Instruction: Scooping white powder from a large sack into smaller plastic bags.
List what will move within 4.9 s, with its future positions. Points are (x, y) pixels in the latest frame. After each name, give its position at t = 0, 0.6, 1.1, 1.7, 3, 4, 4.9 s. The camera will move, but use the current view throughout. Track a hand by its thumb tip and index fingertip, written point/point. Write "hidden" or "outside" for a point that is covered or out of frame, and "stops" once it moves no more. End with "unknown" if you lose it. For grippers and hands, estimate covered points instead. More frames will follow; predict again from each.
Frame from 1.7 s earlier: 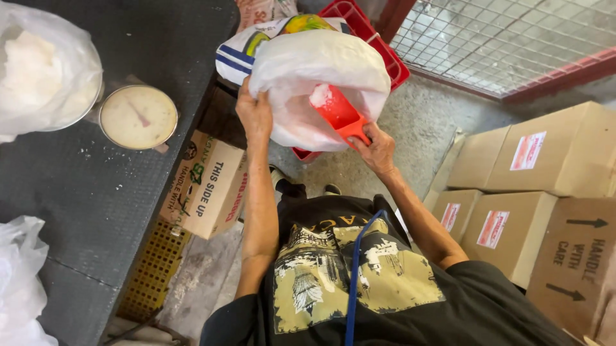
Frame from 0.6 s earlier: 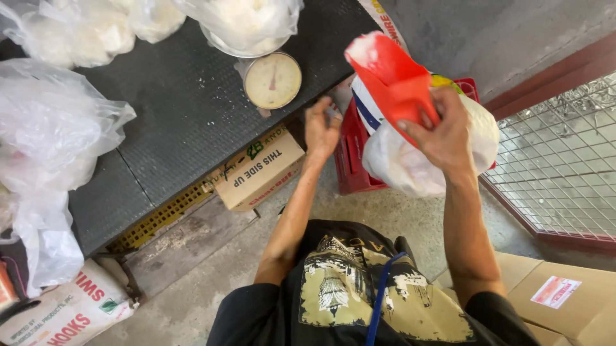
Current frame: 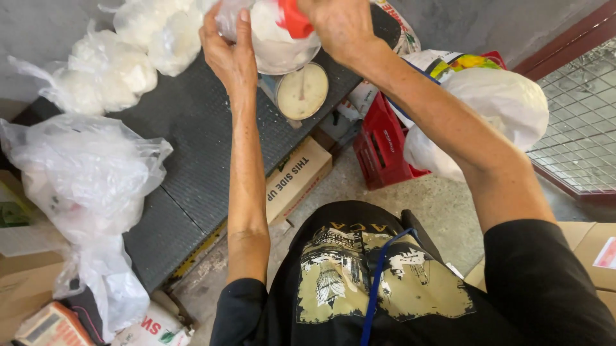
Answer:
red plastic scoop: (295, 17) (288, 7) (290, 4) (292, 7) (301, 29) (309, 50) (546, 200)
open clear plastic bag of white powder: (269, 29) (268, 26) (268, 24) (265, 22) (263, 15) (271, 19) (303, 45)
left hand: (243, 16)/(214, 5) (216, 10)/(223, 4) (213, 9)/(221, 2) (219, 11)/(225, 5) (221, 15)/(225, 6) (241, 19)/(243, 11) (434, 130)/(415, 94)
right hand: (323, 18)/(312, 9) (306, 26)/(309, 26) (308, 19)/(311, 23) (310, 22)/(312, 23) (314, 40)/(331, 9) (325, 48)/(324, 43) (544, 217)/(589, 192)

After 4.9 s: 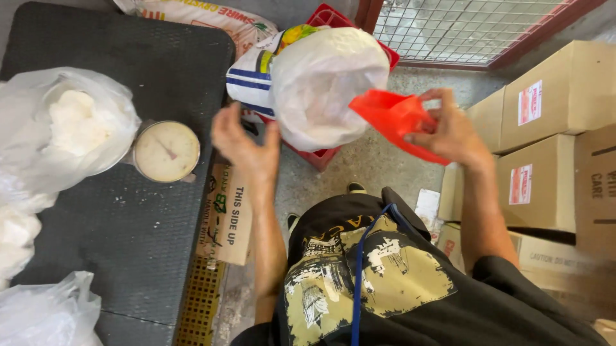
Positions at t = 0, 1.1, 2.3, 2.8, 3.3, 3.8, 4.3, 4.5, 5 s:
red plastic scoop: (398, 121) (344, 92) (343, 127) (338, 86) (318, 64) (316, 52) (326, 81) (326, 85) (320, 101)
large white sack with blue stripes: (313, 86) (330, 77) (318, 95) (316, 87) (311, 76) (310, 70) (311, 76) (308, 82) (308, 85)
left hand: (275, 121)/(233, 104) (295, 48)/(298, 46) (281, 113)/(259, 103) (266, 83)/(258, 79) (304, 103)/(256, 89) (306, 109)/(251, 91) (276, 109)/(251, 98) (271, 116)/(247, 108) (269, 119)/(248, 112)
right hand: (404, 137)/(423, 95) (349, 102)/(345, 81) (362, 135)/(348, 119) (339, 90)/(337, 88) (318, 65)/(316, 65) (316, 66)/(317, 66) (330, 94)/(331, 96) (332, 88)/(333, 94) (323, 107)/(322, 108)

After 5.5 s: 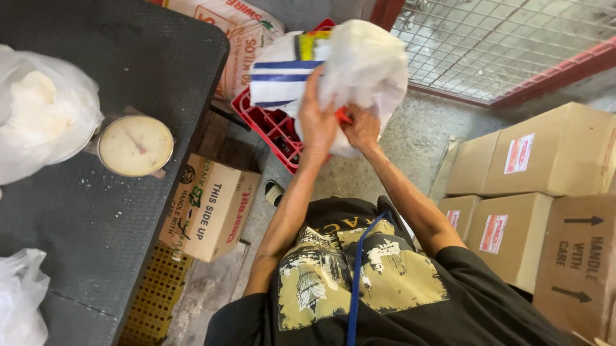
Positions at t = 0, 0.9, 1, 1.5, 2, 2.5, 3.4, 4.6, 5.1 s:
red plastic scoop: (344, 116) (318, 116) (325, 102) (328, 75) (323, 86) (340, 88) (357, 82) (308, 69) (334, 101)
large white sack with blue stripes: (335, 82) (304, 84) (312, 82) (299, 68) (305, 65) (317, 69) (304, 74) (271, 68) (255, 74)
left hand: (332, 96)/(320, 68) (262, 103)/(249, 89) (286, 98)/(272, 81) (264, 80)/(251, 60) (277, 63)/(269, 43) (310, 91)/(299, 56) (244, 71)/(228, 59) (204, 63)/(161, 44) (230, 101)/(185, 82)
right hand: (337, 123)/(337, 112) (333, 130)/(339, 105) (330, 106)/(335, 94) (337, 72)/(340, 63) (330, 84)/(333, 81) (341, 82)/(342, 76) (357, 73)/(358, 66) (310, 71)/(312, 63) (346, 105)/(352, 99)

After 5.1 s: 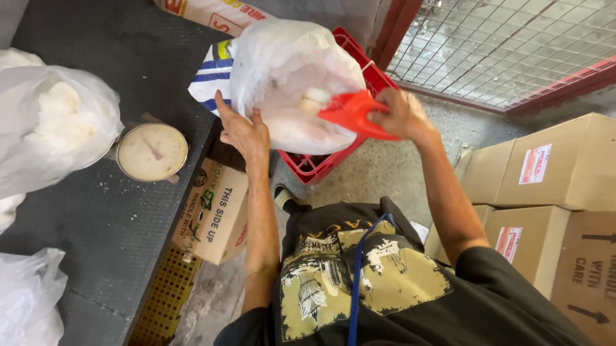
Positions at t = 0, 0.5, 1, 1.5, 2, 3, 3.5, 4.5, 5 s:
red plastic scoop: (360, 113) (339, 104) (359, 82) (363, 103) (321, 120) (360, 131) (359, 141) (348, 145) (347, 132)
large white sack with blue stripes: (284, 86) (286, 91) (288, 74) (300, 98) (299, 111) (320, 109) (321, 117) (315, 121) (316, 119)
left hand: (258, 113)/(216, 94) (264, 124)/(233, 101) (242, 93)/(212, 65) (268, 131)/(243, 112) (272, 143)/(249, 120) (291, 137)/(265, 113) (296, 145)/(273, 122) (290, 154)/(269, 134) (293, 153)/(272, 129)
right hand: (373, 118)/(378, 112) (348, 101)/(360, 87) (379, 77)/(377, 73) (381, 106)/(387, 87) (329, 137)/(336, 107) (378, 137)/(369, 119) (365, 143)/(363, 125) (360, 145)/(359, 137) (347, 145)/(350, 133)

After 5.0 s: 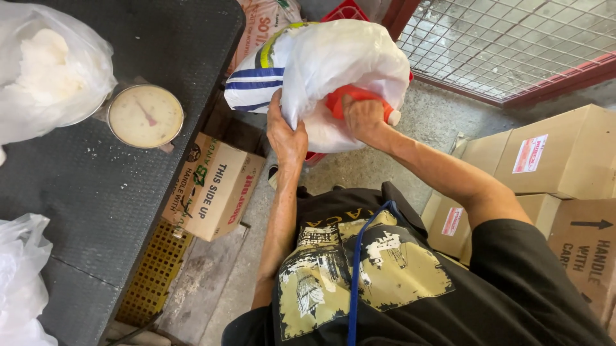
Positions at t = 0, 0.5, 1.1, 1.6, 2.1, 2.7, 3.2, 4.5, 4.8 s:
red plastic scoop: (354, 102) (349, 114) (346, 116) (347, 118) (330, 105) (334, 105) hidden (343, 112) (343, 76)
large white sack with blue stripes: (324, 82) (326, 85) (326, 86) (323, 89) (307, 96) (316, 94) (369, 79) (293, 84) (293, 89)
left hand: (297, 118)/(278, 89) (301, 116)/(282, 89) (306, 121)/(289, 95) (300, 117)/(279, 92) (262, 141)/(240, 119) (273, 140)/(253, 114) (386, 120)/(388, 81) (243, 113)/(219, 80) (255, 132)/(246, 102)
right hand: (353, 116)/(357, 103) (352, 113)/(361, 94) (348, 116)/(361, 101) (350, 120)/(363, 111) (339, 109)/(332, 105) (330, 107)/(329, 102) (359, 100)/(374, 89) (364, 132)/(375, 127) (353, 81)/(362, 76)

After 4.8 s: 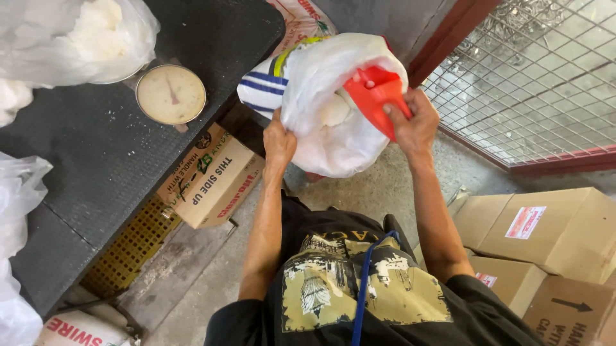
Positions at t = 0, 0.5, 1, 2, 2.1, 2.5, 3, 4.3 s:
red plastic scoop: (378, 98) (361, 106) (338, 76) outside outside outside (346, 113) (298, 139)
large white sack with blue stripes: (327, 101) (323, 97) (321, 100) (283, 92) (283, 92) (283, 92) (283, 92) (297, 99)
open clear plastic bag of white powder: (89, 34) (89, 34) (89, 34) (42, 6) (46, 10) (44, 20) stops
left hand: (283, 132)/(281, 103) (310, 98)/(278, 57) (305, 85)/(284, 54) outside outside outside (168, 89)/(139, 67) (267, 105)/(255, 77)
right hand: (387, 105)/(396, 102) (373, 122)/(383, 121) (365, 95)/(377, 89) outside (73, 1)/(79, 7) (134, 1)/outside (356, 142)/(379, 129) (290, 148)/(288, 140)

